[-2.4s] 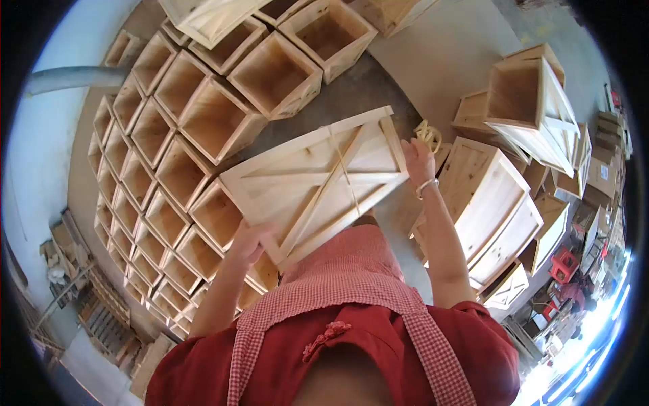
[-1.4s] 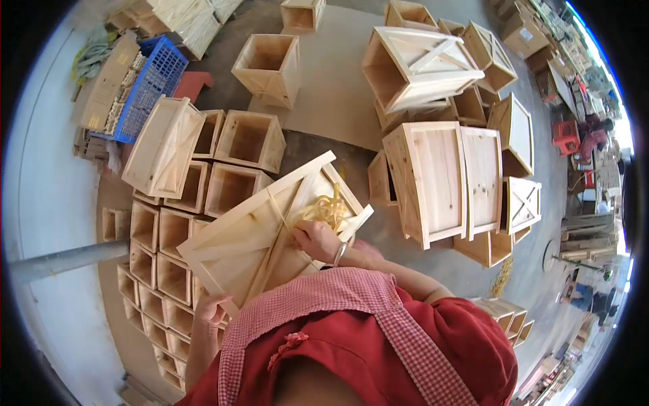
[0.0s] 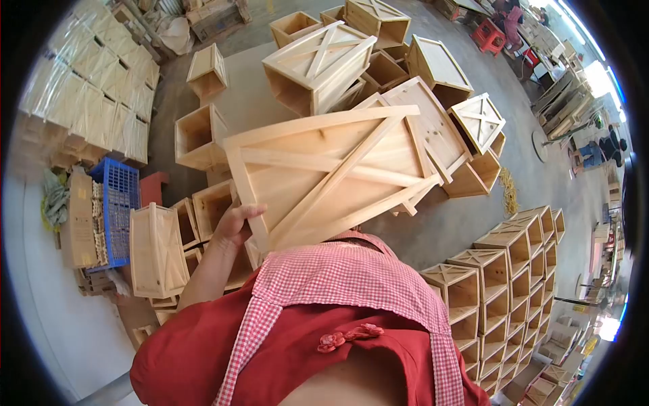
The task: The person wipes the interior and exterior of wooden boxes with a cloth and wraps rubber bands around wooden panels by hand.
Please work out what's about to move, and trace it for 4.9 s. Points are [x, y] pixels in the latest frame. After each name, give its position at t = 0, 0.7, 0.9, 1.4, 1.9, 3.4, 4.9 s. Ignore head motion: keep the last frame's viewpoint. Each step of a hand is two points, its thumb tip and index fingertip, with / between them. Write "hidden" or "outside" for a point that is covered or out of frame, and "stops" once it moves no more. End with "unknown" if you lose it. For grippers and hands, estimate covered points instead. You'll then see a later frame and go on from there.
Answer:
wooden planter box with cross braces: [330, 175] [404, 115] [391, 148] stops
wooden planter box with cross braces: [238, 266] [238, 266] [238, 266] [238, 266] [234, 261] [304, 247] [296, 248]
bunch of yellow rubber bands: hidden [451, 243] [520, 204] hidden hidden hidden hidden
bunch of yellow rubber bands: hidden hidden hidden hidden hidden [310, 234] [383, 279]
left hand: [259, 209]/[266, 192] [406, 127]/[409, 127] [377, 153]/[383, 153] [292, 267]/[295, 265] [282, 323]/[284, 320] [284, 227]/[283, 227] [285, 264]/[284, 259]
right hand: [427, 300]/[430, 296] [463, 242]/[463, 242] [533, 204]/[537, 208] [411, 249]/[415, 251] [243, 256]/[255, 250] [332, 239]/[334, 240] [365, 260]/[367, 264]

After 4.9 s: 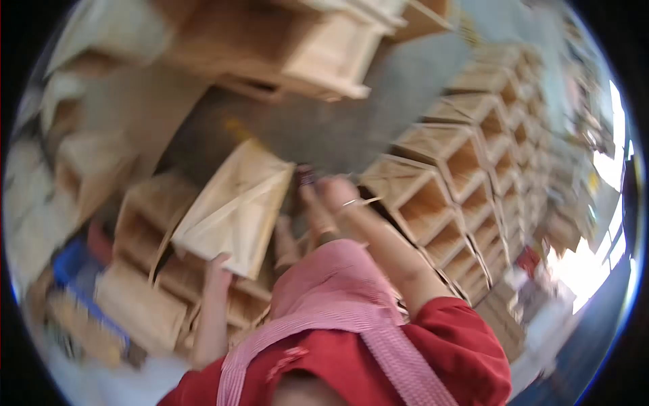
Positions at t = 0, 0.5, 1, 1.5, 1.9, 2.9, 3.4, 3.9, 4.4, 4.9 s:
wooden planter box with cross braces: [235, 208] [240, 277] [231, 295] [227, 293] [247, 264] [201, 130] [208, 134] stops
wooden planter box with cross braces: [152, 218] [152, 218] [152, 218] [152, 218] [152, 218] [152, 218] [148, 222] [206, 233] [215, 226] [220, 224]
bunch of yellow rubber bands: [357, 203] [315, 192] [401, 110] [240, 291] [410, 135] [353, 186] [270, 222] [197, 205] [219, 191] [208, 253]
left hand: [227, 256]/[224, 245] [214, 340]/[208, 319] [205, 370]/[200, 347] [210, 355]/[205, 335] [210, 340]/[209, 330] [201, 125]/[209, 118] [158, 234]/[168, 232] [231, 239]/[231, 238] [184, 215]/[180, 209] [193, 228]/[192, 224]
right hand: [319, 191]/[325, 192] [317, 202]/[320, 204] [400, 117]/[407, 121] [243, 306]/[248, 304] [411, 158]/[418, 160] [356, 194]/[352, 197] [274, 229]/[277, 230] [198, 218]/[203, 213] [219, 199]/[223, 196] [212, 258]/[212, 257]

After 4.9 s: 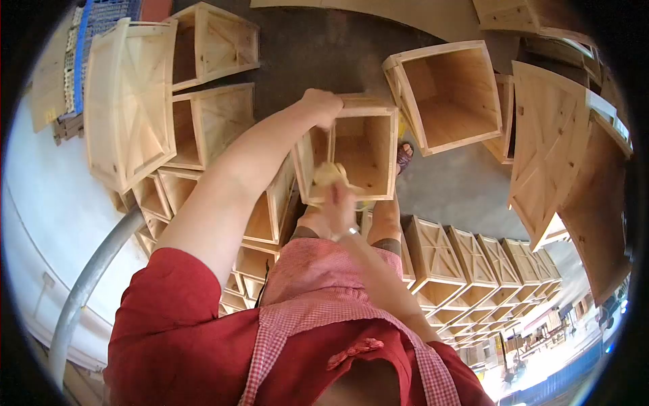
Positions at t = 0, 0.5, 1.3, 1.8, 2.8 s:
wooden planter box with cross braces: [347, 150] [327, 158] [326, 135] [395, 362] outside
bunch of yellow rubber bands: [330, 177] hidden hidden [504, 309] [438, 381]
left hand: [326, 120]/[328, 113] [379, 163]/[365, 155] [259, 150]/[261, 138] [195, 372]/[197, 335] outside/[209, 391]
right hand: [329, 189]/[328, 185] [282, 255]/[278, 248] [452, 286]/[452, 273] [501, 318]/[496, 307] [415, 382]/[412, 377]

